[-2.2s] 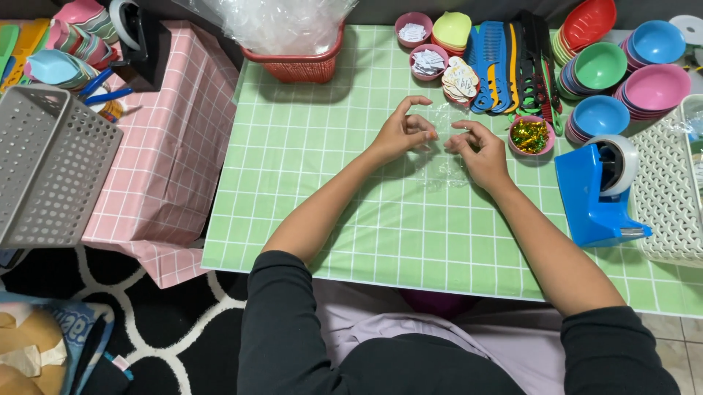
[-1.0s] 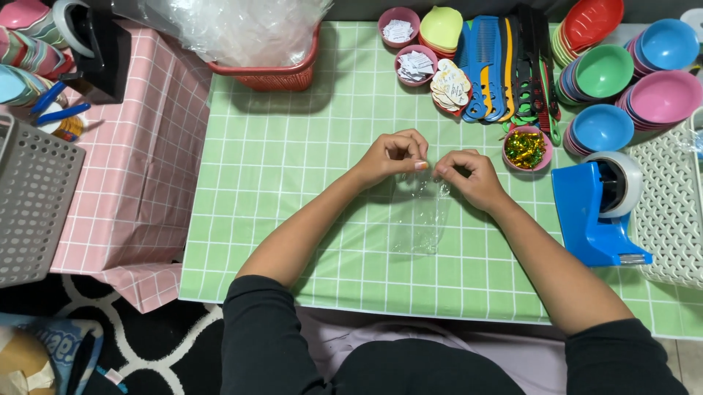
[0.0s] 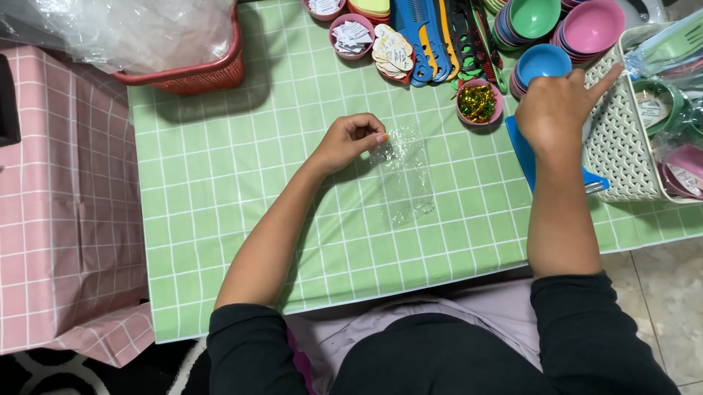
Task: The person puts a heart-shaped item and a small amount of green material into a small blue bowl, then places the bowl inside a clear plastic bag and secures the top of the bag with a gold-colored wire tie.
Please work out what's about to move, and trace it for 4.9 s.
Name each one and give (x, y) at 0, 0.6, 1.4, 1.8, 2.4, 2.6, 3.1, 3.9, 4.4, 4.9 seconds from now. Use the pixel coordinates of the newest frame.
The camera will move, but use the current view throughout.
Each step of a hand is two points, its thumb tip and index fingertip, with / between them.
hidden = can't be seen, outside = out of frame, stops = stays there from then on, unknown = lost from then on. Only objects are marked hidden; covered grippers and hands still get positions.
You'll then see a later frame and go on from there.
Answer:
clear plastic bag: (403, 176) (401, 178) (389, 181) (383, 181) (386, 185) (392, 188) (389, 172) (395, 175) (394, 179) (362, 142)
small blue bowl: (544, 65) (542, 52) (400, 107) (399, 117) (399, 128) (400, 131) (401, 120) (401, 130) (400, 138) (354, 102)
left hand: (386, 137)/(384, 139) (384, 134)/(389, 135) (383, 134)/(383, 132) (381, 133)/(371, 128) (380, 134)/(376, 104) (383, 136)/(385, 106) (383, 119)/(372, 92) (379, 119)/(388, 109) (387, 124)/(397, 109) (332, 96)/(337, 76)
right hand: (549, 106)/(538, 118) (539, 70)/(539, 64) (406, 136)/(405, 125) (406, 137)/(409, 133) (408, 139)/(411, 142) (410, 133)/(416, 140) (411, 127)/(414, 131) (417, 121)/(417, 128) (413, 125)/(411, 129) (413, 123)/(405, 118)

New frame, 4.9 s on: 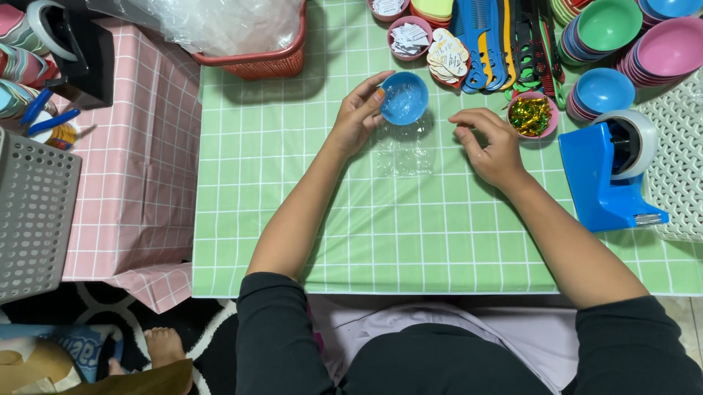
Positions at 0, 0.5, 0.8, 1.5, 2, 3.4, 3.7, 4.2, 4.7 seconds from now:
heart-shaped paper tag: (453, 59) (453, 59) (453, 59) (453, 59) (451, 58) (402, 99) (399, 95) stops
right hand: (458, 125)/(451, 119) (439, 144)/(431, 143) (437, 139)/(429, 134) (450, 65)/(459, 39) (464, 55)/(457, 36) (406, 89)/(394, 84) (407, 79)/(397, 76) (421, 68)/(414, 57) (408, 81)/(400, 71)

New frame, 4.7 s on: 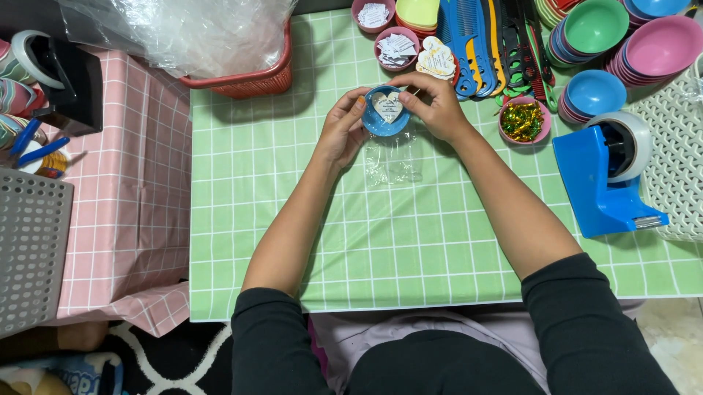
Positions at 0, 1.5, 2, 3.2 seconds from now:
small blue bowl: (386, 111) (379, 138) (378, 150) (385, 139)
heart-shaped paper tag: (388, 106) (385, 137) (382, 147) (390, 136)
right hand: (398, 94)/(389, 84) (385, 96)/(387, 102) (371, 110)/(375, 111) (390, 93)/(395, 95)

